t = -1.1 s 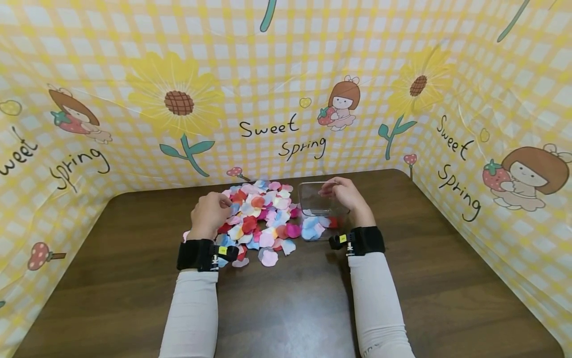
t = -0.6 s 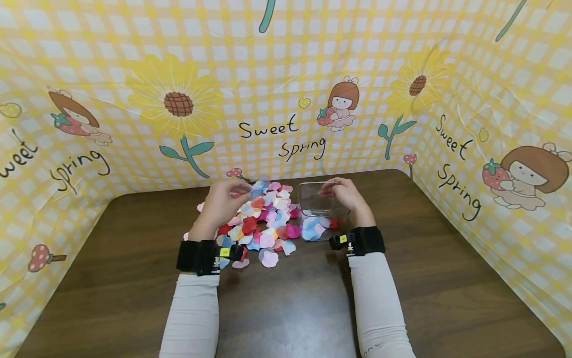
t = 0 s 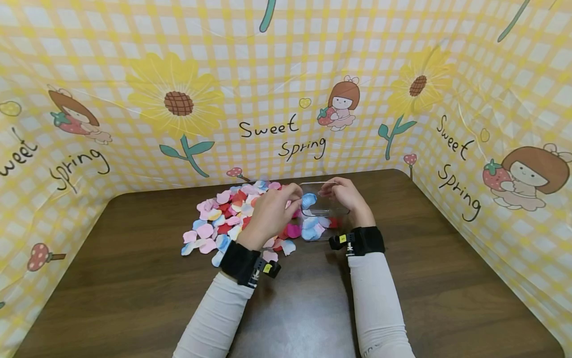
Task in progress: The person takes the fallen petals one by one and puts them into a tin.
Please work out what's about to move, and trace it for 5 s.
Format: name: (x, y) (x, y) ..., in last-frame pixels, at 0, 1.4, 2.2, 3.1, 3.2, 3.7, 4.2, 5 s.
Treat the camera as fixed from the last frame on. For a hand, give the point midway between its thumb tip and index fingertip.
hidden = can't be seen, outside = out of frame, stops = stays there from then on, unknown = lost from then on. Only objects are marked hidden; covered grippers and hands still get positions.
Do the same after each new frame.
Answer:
blue and white petal: (309, 201) (313, 226) (313, 226) (313, 226) (313, 226) hidden hidden hidden
blue and white petal: hidden hidden hidden (271, 192) (287, 192) (313, 228) stops
left hand: (294, 200) (226, 222) (229, 216) (261, 196) (275, 197) (280, 202) (276, 215) (268, 198)

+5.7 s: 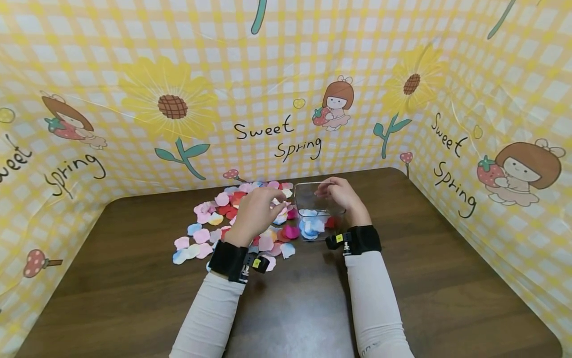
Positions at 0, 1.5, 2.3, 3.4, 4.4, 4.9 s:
left hand: (279, 204) (262, 213) (261, 230) (256, 198) (267, 225) (268, 230)

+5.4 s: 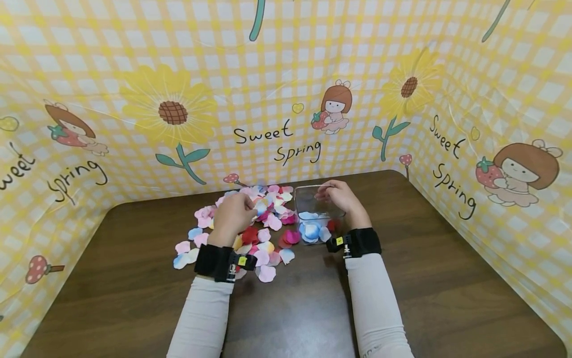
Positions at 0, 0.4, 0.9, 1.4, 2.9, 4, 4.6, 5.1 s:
blue and white petal: (261, 208) (254, 189) (309, 210) (311, 232) hidden hidden hidden hidden
light pink petal: hidden hidden hidden hidden hidden hidden (239, 223) (247, 201)
left hand: (246, 211) (242, 193) (293, 208) (257, 208) (292, 201) (228, 212) (228, 225) (233, 200)

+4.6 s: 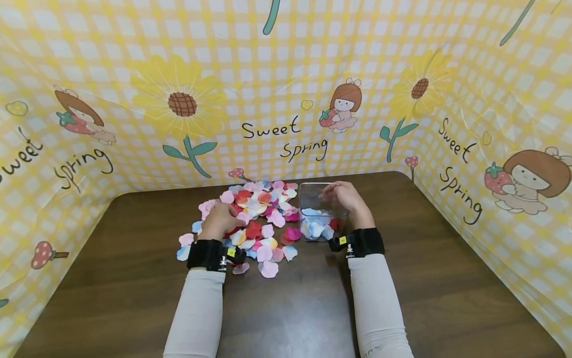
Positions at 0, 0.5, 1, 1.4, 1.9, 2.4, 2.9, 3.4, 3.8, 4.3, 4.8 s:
light pink petal: (242, 218) (252, 196) (308, 194) (315, 219) (315, 219) (315, 219) (315, 219) (315, 219) hidden hidden hidden
magenta petal: (292, 234) (292, 234) (292, 234) (292, 234) (294, 228) (281, 226) (269, 209) (272, 206) (314, 197) (334, 225) (334, 225)
left hand: (232, 220) (239, 195) (295, 192) (280, 197) (287, 231) (271, 225) (259, 209) (264, 201) (300, 193) (263, 192) (264, 214)

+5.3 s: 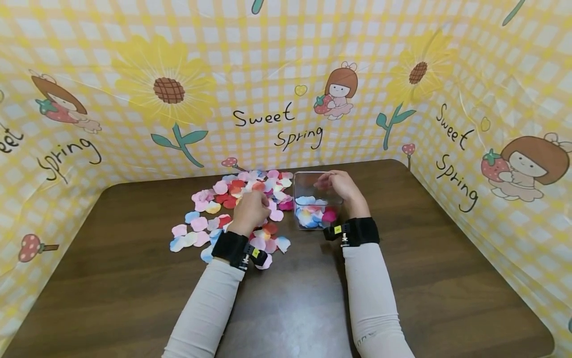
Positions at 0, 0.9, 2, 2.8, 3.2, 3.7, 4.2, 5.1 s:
pale pink petal: (265, 215) (270, 205) (313, 213) (313, 213) (313, 213) (313, 213) (313, 213) hidden
pink petal: hidden hidden (269, 206) (269, 206) (269, 211) (270, 213) (265, 193) (310, 214)
left hand: (260, 209) (258, 202) (251, 185) (262, 210) (259, 214) (260, 214) (258, 198) (262, 203)

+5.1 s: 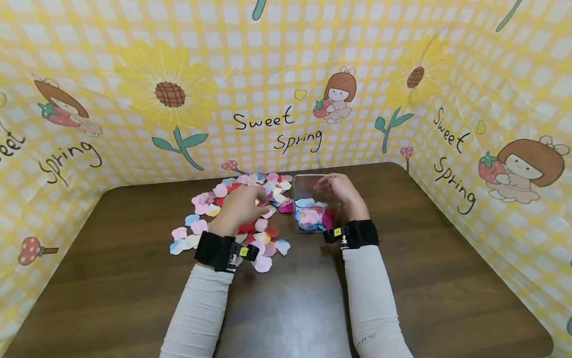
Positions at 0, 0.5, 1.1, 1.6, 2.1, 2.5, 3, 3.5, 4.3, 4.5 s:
red and white petal: hidden hidden (264, 192) (288, 197) (312, 202) stops
lilac pink petal: hidden hidden hidden hidden (267, 211) (267, 211) (267, 212) (268, 203) (324, 216) (324, 216)
left hand: (262, 205) (253, 221) (258, 190) (290, 189) (258, 192) (254, 213) (257, 215) (254, 208) (287, 189) (266, 188)

